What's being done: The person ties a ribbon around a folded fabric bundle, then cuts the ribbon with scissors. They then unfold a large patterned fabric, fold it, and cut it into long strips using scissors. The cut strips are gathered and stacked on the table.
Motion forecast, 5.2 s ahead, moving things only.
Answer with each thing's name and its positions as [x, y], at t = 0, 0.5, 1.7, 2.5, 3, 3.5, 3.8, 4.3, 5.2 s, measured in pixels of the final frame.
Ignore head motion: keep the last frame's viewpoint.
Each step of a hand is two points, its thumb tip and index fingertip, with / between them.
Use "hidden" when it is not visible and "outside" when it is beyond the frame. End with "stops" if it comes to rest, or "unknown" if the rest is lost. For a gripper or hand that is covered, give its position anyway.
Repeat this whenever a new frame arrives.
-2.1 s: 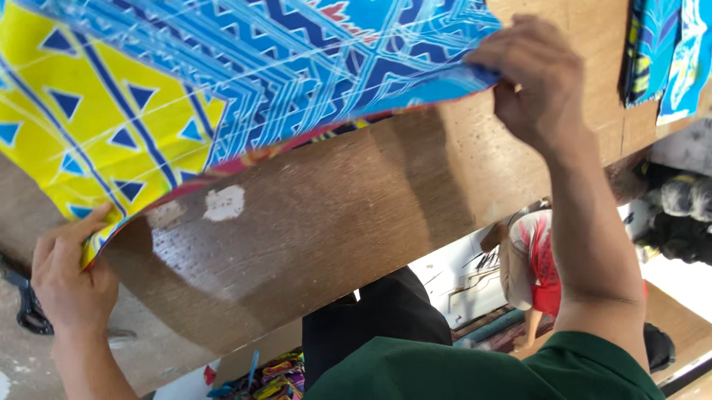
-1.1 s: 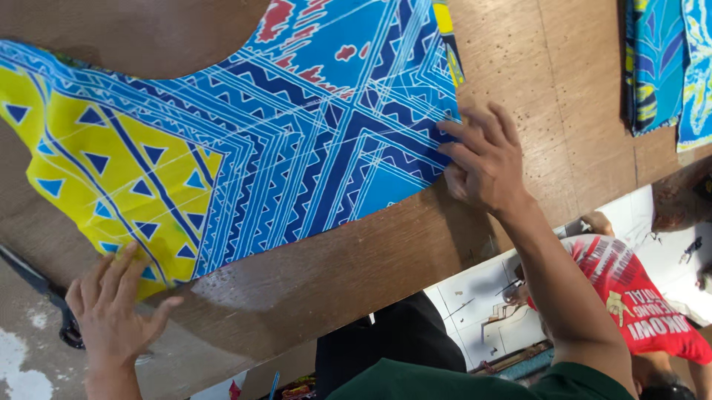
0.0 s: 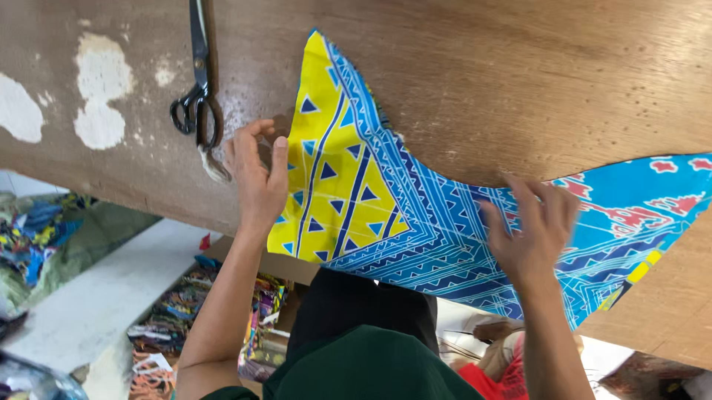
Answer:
blue and yellow patterned fabric: [451, 239] [374, 220] [430, 212] [502, 211] [484, 229] [571, 227] [590, 229] [460, 227] [536, 203]
left hand: [288, 149]/[274, 132] [340, 221]/[339, 199] [322, 223]/[327, 205] [302, 208]/[305, 198] [283, 191]/[281, 184] [276, 140]/[283, 128] [289, 136]/[290, 130] [290, 158]/[281, 146] [389, 144]/[388, 98]
right hand: [483, 204]/[509, 183] [350, 146]/[380, 127] [321, 232]/[302, 210] [452, 234]/[470, 194] [637, 320]/[630, 295] [642, 256]/[656, 244] [622, 265]/[640, 256] [617, 300]/[643, 293] [532, 186]/[592, 158]

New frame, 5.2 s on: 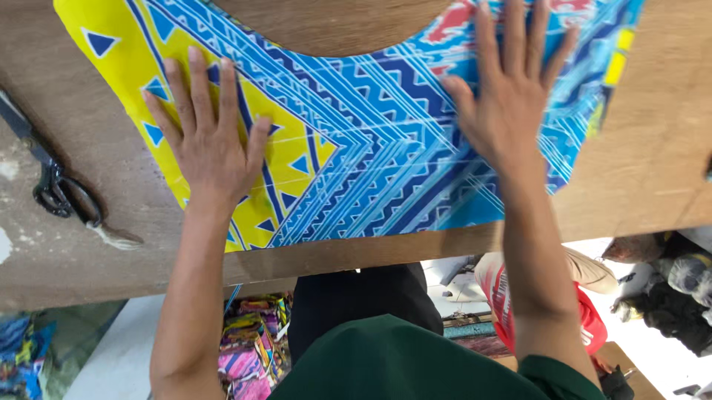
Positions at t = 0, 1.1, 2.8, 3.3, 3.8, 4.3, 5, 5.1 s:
blue and yellow patterned fabric: [373, 144] [360, 159] [335, 321] [335, 321] [335, 321] [335, 321] [338, 188] [346, 167]
black tailor's scissors: [42, 159] [42, 159] hidden hidden [247, 265] [301, 298] [287, 266] [289, 263]
left hand: [265, 131]/[233, 84] [260, 151]/[225, 112] unknown
right hand: [431, 92]/[476, 26] [460, 88]/[491, 29] [277, 307]/[277, 289] [196, 333]/[186, 322] [236, 360]/[237, 351] [288, 328]/[296, 327] [282, 298]/[279, 296] [282, 293]/[279, 295]

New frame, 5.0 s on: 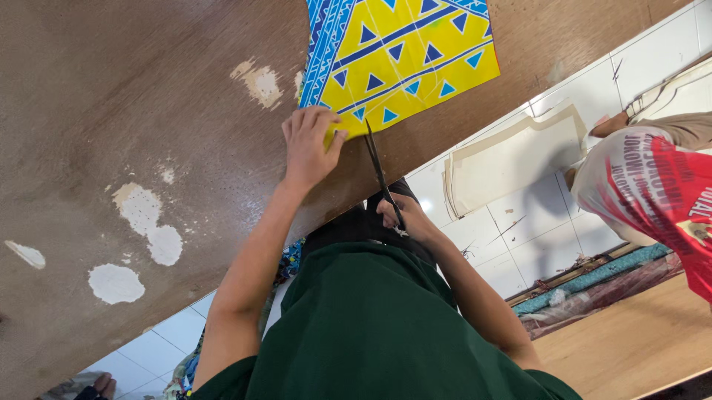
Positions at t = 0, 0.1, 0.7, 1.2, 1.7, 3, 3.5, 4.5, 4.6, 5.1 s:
blue and yellow patterned fabric: [395, 56] outside stops
black tailor's scissors: [384, 187] [385, 183] [383, 171] [382, 155] [372, 127] [344, 32] outside outside outside outside
left hand: [344, 135]/[337, 129] [352, 148]/[344, 145] [344, 113]/[340, 81] [350, 120]/[339, 80] [349, 115]/[337, 74] [350, 115]/[343, 78] [348, 118]/[345, 87] [344, 115]/[353, 88] stops
right hand: [382, 202]/[382, 214] [381, 197]/[382, 212] [377, 187]/[382, 201] [379, 174]/[385, 190] [369, 145]/[379, 162] [341, 53]/[352, 80] [322, 13]/[339, 46] outside outside outside

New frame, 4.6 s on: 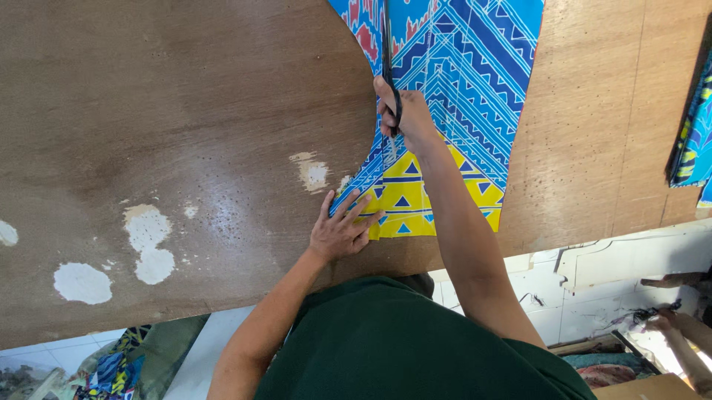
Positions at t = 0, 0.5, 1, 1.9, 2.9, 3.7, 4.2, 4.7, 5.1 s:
blue and yellow patterned fabric: [451, 76] [451, 76] [451, 76] [451, 76] [451, 76] [442, 91] [442, 107] stops
black tailor's scissors: [387, 64] [396, 47] outside [407, 223] [440, 275] [447, 275] [444, 248] [439, 241] [436, 233]
curved patterned fabric offcut: hidden [381, 107] [381, 107] [370, 135] hidden hidden hidden hidden hidden
left hand: [366, 230]/[382, 212] [367, 232]/[383, 215] [365, 234]/[380, 216] [348, 220]/[354, 213] [324, 236]/[335, 222] [407, 185]/[394, 172] [401, 198]/[400, 199] [398, 198]/[398, 203] [399, 198]/[399, 205]
right hand: [381, 82]/[385, 114] [386, 51]/[388, 86] [386, 11]/[385, 53] [400, 255]/[416, 264] [430, 305]/[430, 310] [447, 305]/[447, 308] [444, 273]/[442, 279] [436, 268]/[441, 280] [434, 254]/[435, 265]

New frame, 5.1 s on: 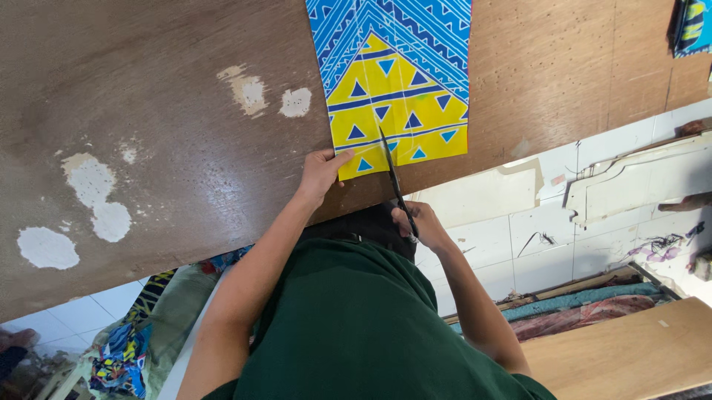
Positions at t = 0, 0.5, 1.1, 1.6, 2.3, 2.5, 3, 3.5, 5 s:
blue and yellow patterned fabric: [392, 47] [391, 42] [390, 15] outside outside outside outside outside outside
black tailor's scissors: [396, 186] [391, 174] [382, 136] [372, 100] [357, 41] [351, 11] outside outside outside
narrow blue and yellow fabric strip: hidden hidden hidden hidden [336, 39] [334, 28] [327, 4] outside [304, 22]
left hand: [350, 150]/[353, 158] [351, 152]/[355, 159] [353, 150]/[356, 156] [352, 146]/[357, 152] [353, 145]/[358, 152] [353, 146]/[358, 153] [350, 142]/[356, 149] [351, 142]/[357, 151] [319, 168]/[317, 172]
right hand: [393, 207]/[399, 220] [387, 194]/[394, 209] [374, 160]/[381, 176] [367, 123]/[374, 144] [350, 63]/[359, 93] [347, 37]/[356, 72] outside/[347, 32] outside [366, 20]/[380, 48]

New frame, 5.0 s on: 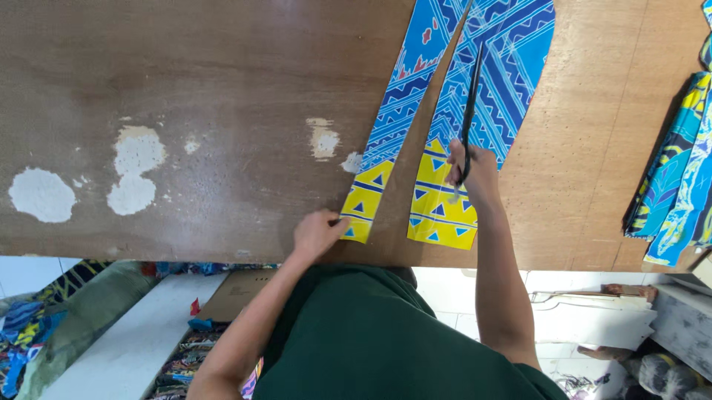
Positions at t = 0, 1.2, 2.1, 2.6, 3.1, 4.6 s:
black tailor's scissors: [468, 117] [244, 230] [286, 248] [405, 220] [413, 203] [367, 159]
narrow blue and yellow fabric strip: [398, 111] [253, 95] [285, 95] [341, 132] [273, 168] [277, 156]
small yellow fabric scrap: hidden [185, 205] [167, 272] hidden hidden hidden
left hand: [346, 223]/[338, 222] [200, 213]/[208, 217] [185, 278]/[186, 278] [288, 246]/[272, 219] [305, 191]/[297, 162] [342, 132]/[335, 96]
right hand: [453, 141]/[450, 161] [239, 247]/[264, 250] [285, 275]/[310, 267] [396, 247]/[407, 254] [403, 227]/[413, 237] [357, 177]/[367, 193]

